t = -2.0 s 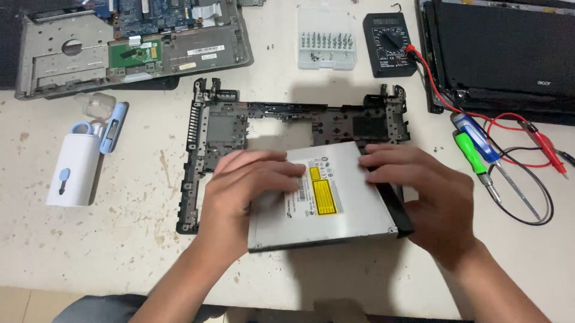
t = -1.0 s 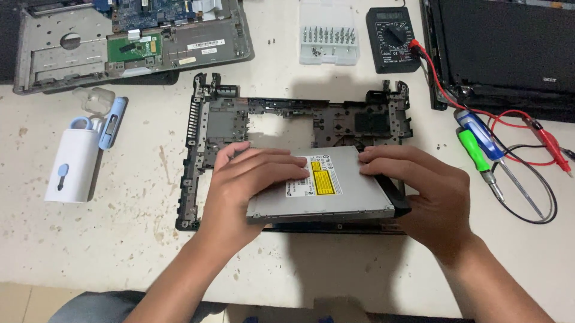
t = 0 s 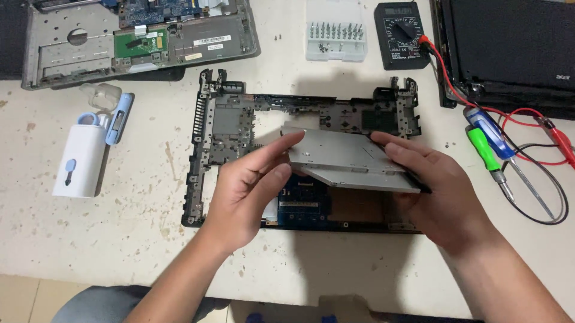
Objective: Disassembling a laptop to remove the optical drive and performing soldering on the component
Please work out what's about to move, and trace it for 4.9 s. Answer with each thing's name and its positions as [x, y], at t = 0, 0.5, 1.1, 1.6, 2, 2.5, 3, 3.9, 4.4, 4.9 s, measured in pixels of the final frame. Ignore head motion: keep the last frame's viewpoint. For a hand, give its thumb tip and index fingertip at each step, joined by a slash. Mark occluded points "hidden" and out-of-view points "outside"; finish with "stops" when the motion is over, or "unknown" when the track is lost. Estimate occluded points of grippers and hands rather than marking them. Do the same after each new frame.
silver laptop optical drive: [350, 161] [345, 160] [360, 171] [365, 176] [359, 193] [357, 145] [350, 142] [357, 176] [339, 188] [343, 195]
left hand: [285, 168]/[299, 136] [282, 172]/[298, 136] [296, 171]/[305, 171] [306, 183]/[310, 176] [310, 203]/[299, 168] [267, 147]/[293, 134] [295, 171]/[300, 131] [284, 187]/[304, 170] [295, 177]/[316, 179] [320, 196]/[330, 188]
right hand: [390, 149]/[372, 134] [385, 158]/[374, 131] [401, 159]/[403, 153] [402, 165]/[391, 148] [370, 184]/[368, 156] [415, 156]/[394, 168] [385, 153]/[378, 127] [392, 165]/[391, 163] [403, 186]/[389, 189] [383, 201]/[387, 222]

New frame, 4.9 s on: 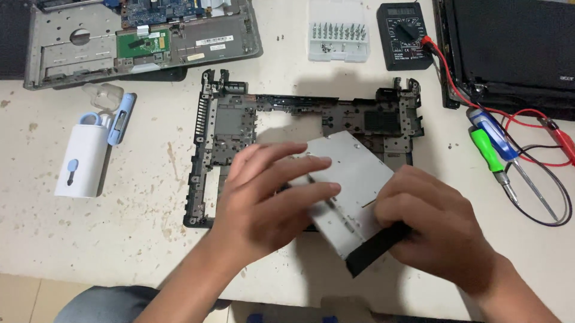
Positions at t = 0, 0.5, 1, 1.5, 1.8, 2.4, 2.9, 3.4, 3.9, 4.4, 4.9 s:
silver laptop optical drive: [346, 197] [345, 216] [308, 169] [320, 182] [320, 183] [314, 218] [310, 202] [308, 202] [304, 200] [311, 196] [319, 177]
left hand: [323, 198]/[334, 190] [295, 217]/[316, 182] [289, 169]/[287, 154] [312, 173]/[311, 159] [307, 195]/[299, 185] [289, 226]/[286, 220] [299, 179]/[290, 160] [295, 164]/[298, 138] [289, 162]/[293, 143] [292, 158]/[293, 143] [292, 165]/[281, 140]
right hand: [387, 203]/[390, 225] [395, 228]/[402, 244] [401, 160]/[414, 111] [364, 181]/[359, 182] [371, 199]/[377, 188] [404, 236]/[383, 224] [360, 194]/[353, 188] [351, 204]/[332, 200] [348, 200]/[336, 197] [354, 213]/[337, 197] [368, 202]/[361, 185]

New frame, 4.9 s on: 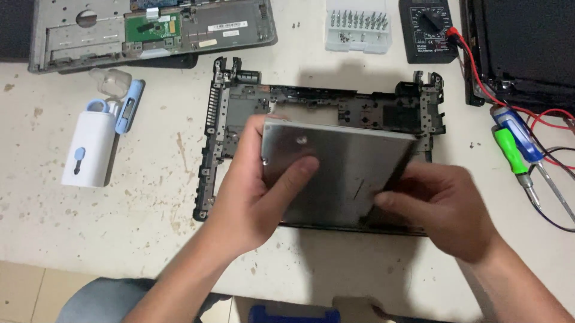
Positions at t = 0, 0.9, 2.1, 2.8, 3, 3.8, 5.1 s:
silver laptop optical drive: [332, 175] [375, 168] [372, 183] [372, 183] [370, 188] [387, 177] [373, 165]
left hand: [308, 162]/[296, 136] [331, 191]/[322, 167] [333, 181]/[355, 190] [337, 187]/[344, 169] [341, 192]/[348, 187] [337, 182]/[318, 176] [340, 194]/[336, 225]
right hand: [381, 202]/[374, 184] [406, 178]/[420, 156] [423, 166]/[374, 138] [409, 190]/[407, 183] [403, 198]/[402, 188] [439, 174]/[437, 159] [381, 192]/[364, 171]

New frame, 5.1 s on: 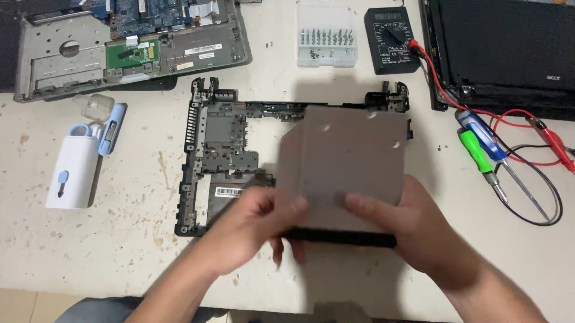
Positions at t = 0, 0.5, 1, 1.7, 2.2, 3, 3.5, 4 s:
silver laptop optical drive: [341, 175] [346, 176] [366, 163] [330, 160] [324, 168] [332, 191] [334, 192] [394, 151]
left hand: [309, 204]/[308, 234] [326, 221]/[323, 230] [326, 212]/[322, 221] [299, 189]/[296, 200] [302, 204]/[287, 229] [317, 219]/[290, 235] [321, 220]/[275, 239] [288, 185]/[299, 190]
right hand: [350, 200]/[337, 181] [359, 180]/[352, 173] [381, 165]/[381, 139] [382, 168]/[364, 158] [348, 210]/[330, 196] [347, 201]/[326, 182] [345, 208]/[328, 184] [439, 130]/[419, 150]

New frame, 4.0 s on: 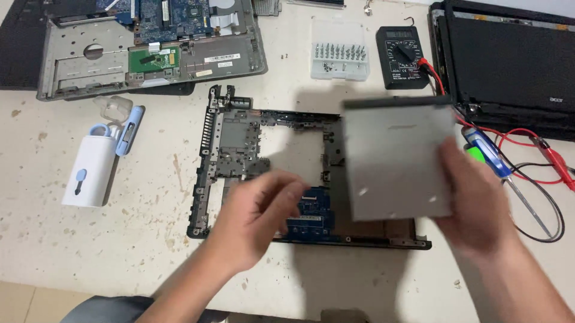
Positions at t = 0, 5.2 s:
silver laptop optical drive: [400, 160] [258, 140]
right hand: [444, 141]/[424, 160] [378, 296]/[373, 268]

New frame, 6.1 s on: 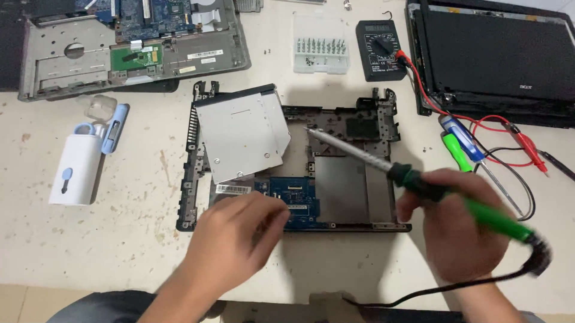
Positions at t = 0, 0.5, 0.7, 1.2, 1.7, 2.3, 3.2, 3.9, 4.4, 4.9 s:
silver laptop optical drive: [241, 134] [241, 134] [241, 134] [241, 134] [243, 132] [246, 130] [246, 129] [250, 128] [235, 123] [244, 123]
green-handled soldering iron: [422, 184] [438, 153] [431, 118] [409, 136] [428, 165] [419, 161] [472, 155] [462, 151] [424, 185] [414, 180]
left hand: [282, 213]/[284, 212] [224, 175]/[216, 182] [222, 170]/[218, 172] [204, 161]/[183, 134] [220, 158]/[203, 132] [219, 155]/[204, 131] [237, 156]/[214, 127] [242, 135]/[230, 135] [222, 142]/[227, 153] [238, 142]/[229, 176]
right hand: [444, 192]/[431, 177] [488, 141]/[456, 144] [459, 122]/[440, 110] [445, 130]/[413, 122] [475, 150]/[437, 150] [461, 151]/[426, 147] [541, 149]/[497, 144] [531, 157]/[483, 142] [471, 177]/[449, 181] [467, 178]/[432, 172]

